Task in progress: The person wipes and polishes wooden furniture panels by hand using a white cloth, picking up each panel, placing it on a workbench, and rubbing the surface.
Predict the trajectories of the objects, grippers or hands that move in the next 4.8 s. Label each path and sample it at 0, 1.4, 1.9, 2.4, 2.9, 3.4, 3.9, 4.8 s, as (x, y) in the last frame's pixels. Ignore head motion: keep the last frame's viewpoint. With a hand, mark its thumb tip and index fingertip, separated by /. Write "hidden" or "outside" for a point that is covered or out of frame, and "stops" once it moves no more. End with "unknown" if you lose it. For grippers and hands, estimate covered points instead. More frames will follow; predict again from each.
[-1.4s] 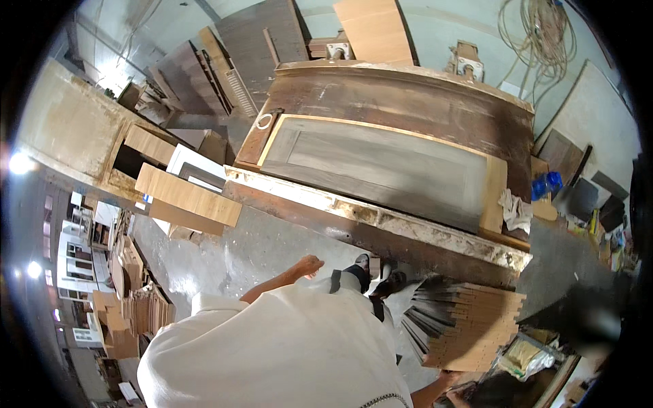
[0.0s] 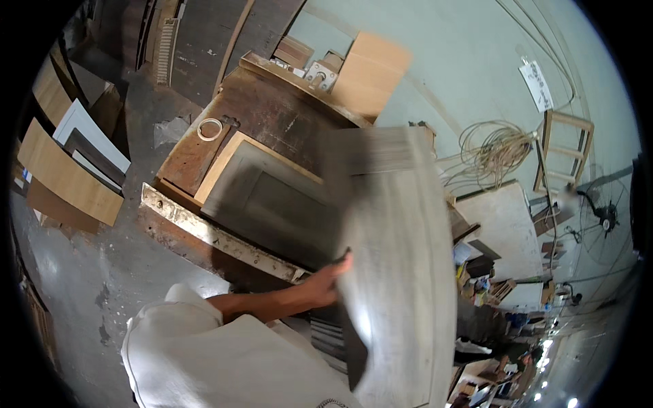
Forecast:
grey wood-grain door panel: (396, 270) (348, 171) (330, 169) (328, 167) (336, 172) stops
left hand: (354, 281)/(362, 267) (274, 130)/(256, 112) (281, 128)/(254, 115) (281, 132)/(255, 121) stops
right hand: outside (411, 210)/(423, 211) (406, 215)/(418, 222) stops

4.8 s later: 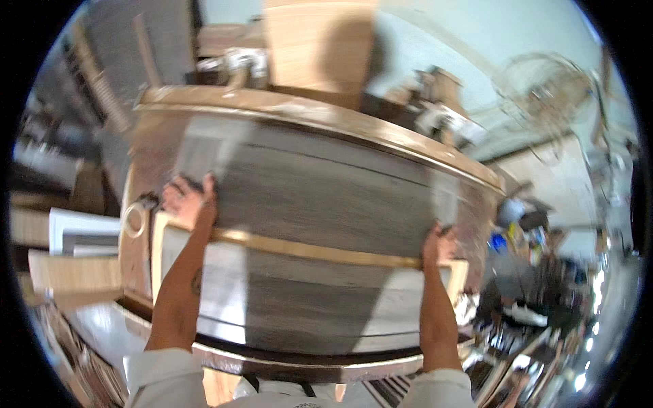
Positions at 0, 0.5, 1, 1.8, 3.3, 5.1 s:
grey wood-grain door panel: (321, 186) (324, 192) (314, 181) (322, 189) (321, 195) (352, 200)
left hand: (209, 178)/(175, 178) (211, 177)/(176, 176) (213, 176)/(179, 176) (209, 177)/(175, 177) (175, 125)/(168, 135) (111, 145)/(121, 155)
right hand: (440, 226)/(457, 230) (438, 228)/(455, 232) (440, 223)/(457, 226) (437, 225)/(454, 228) (457, 187)/(457, 192) (455, 259)/(463, 251)

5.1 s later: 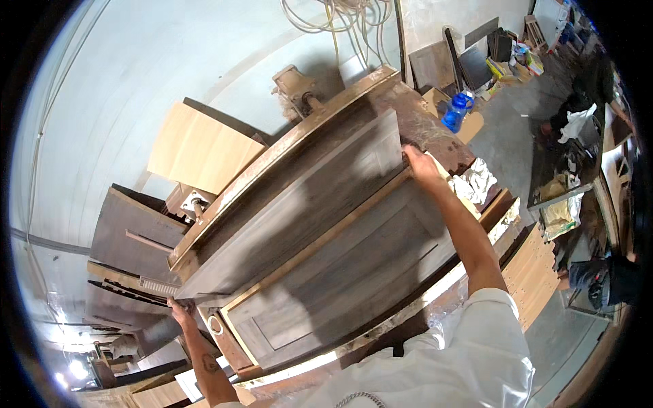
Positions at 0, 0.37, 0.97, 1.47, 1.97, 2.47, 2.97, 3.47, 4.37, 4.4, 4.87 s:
grey wood-grain door panel: (296, 212) (291, 215) (276, 236) (286, 258) (322, 292) (339, 282) (341, 282) (348, 277) stops
white cloth: (473, 183) (473, 183) (473, 183) (473, 183) (473, 183) (473, 183) (473, 183) (473, 183) (484, 204) (484, 204) (470, 201)
left hand: (168, 298)/(180, 300) (167, 298)/(179, 299) (179, 287)/(186, 289) (200, 326)/(203, 323) (251, 352)/(252, 351) (261, 356)/(255, 358) (260, 356)/(254, 359) (268, 343)/(261, 342) (426, 223)/(383, 197) stops
right hand: (405, 164)/(404, 152) (422, 176)/(427, 177) (421, 99)/(427, 92) (438, 122)/(439, 122) (464, 203)/(467, 198) (467, 231)/(472, 224) (462, 232)/(468, 222) (474, 205)/(480, 196) (469, 242)/(469, 236) (469, 240)/(469, 235) (458, 241)/(461, 237)

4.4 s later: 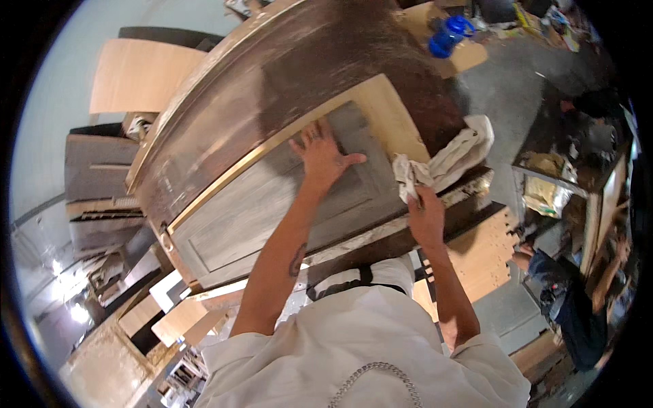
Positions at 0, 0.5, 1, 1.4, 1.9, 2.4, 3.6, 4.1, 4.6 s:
white cloth: (445, 163) (429, 151) (434, 150) (502, 130) (495, 121) (394, 166) (452, 126) (419, 154) (411, 149)
left hand: (364, 160)/(316, 120) (365, 159)/(317, 120) (364, 160)/(317, 119) (366, 157)/(320, 116) (365, 157)/(322, 117) (335, 143)/(319, 117) (366, 153)/(321, 114) stops
right hand: (413, 198)/(415, 191) (401, 193)/(407, 188) (477, 146)/(486, 150) (526, 138)/(511, 122) (484, 165)/(494, 155) (389, 189)/(408, 182) (465, 149)/(475, 153) (393, 190)/(405, 174) (393, 189)/(403, 174)

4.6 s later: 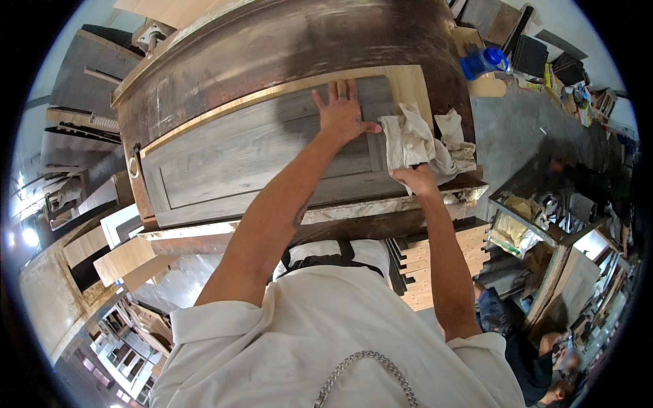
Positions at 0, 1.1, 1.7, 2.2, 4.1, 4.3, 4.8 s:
white cloth: (420, 143) (420, 145) (502, 107) (409, 49) stops
left hand: (380, 131)/(349, 80) (380, 130)/(349, 81) (378, 148)/(380, 114) (385, 189)/(401, 169) (290, 282)/(285, 281) (287, 283)/(283, 282) (295, 286)/(291, 284)
right hand: (393, 173)/(404, 164) (401, 172)/(409, 162) (494, 142)/(495, 141) (429, 155)/(436, 145) (455, 278)/(458, 279) (452, 279)/(458, 277) (442, 290)/(448, 289)

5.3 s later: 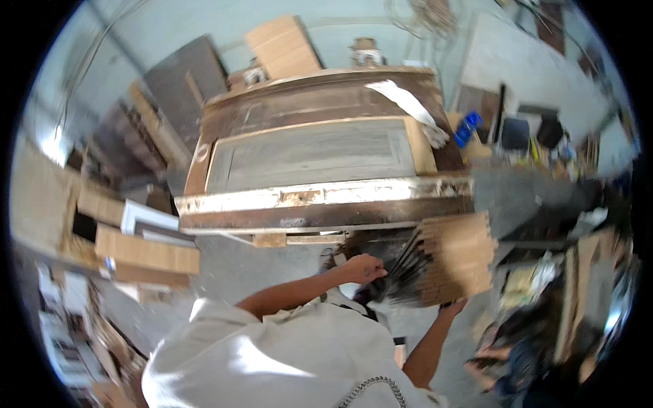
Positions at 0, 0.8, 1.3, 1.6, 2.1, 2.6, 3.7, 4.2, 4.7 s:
grey wood-grain door panel: (434, 301) (326, 73) (243, 111) (252, 122) (293, 142) (306, 92) (310, 123) (289, 104) (295, 104)
white cloth: (410, 107) (410, 107) (410, 107) (399, 101) (424, 139) (400, 95) stops
left hand: (385, 274)/(377, 273) (382, 237)/(414, 226) (245, 158)/(258, 150) (211, 156)/(224, 149) (214, 145)/(210, 150) (239, 117)/(250, 113) (270, 108)/(277, 119) (249, 119)/(232, 123) (246, 130)/(231, 129)
right hand: (468, 298)/(460, 289) (362, 10)/(378, 25) (320, 101)/(321, 121) (415, 115)/(419, 112) (443, 173)/(445, 172) (411, 126)/(415, 121) (399, 104)/(410, 99) (392, 107)/(405, 100) (391, 113)/(401, 104)

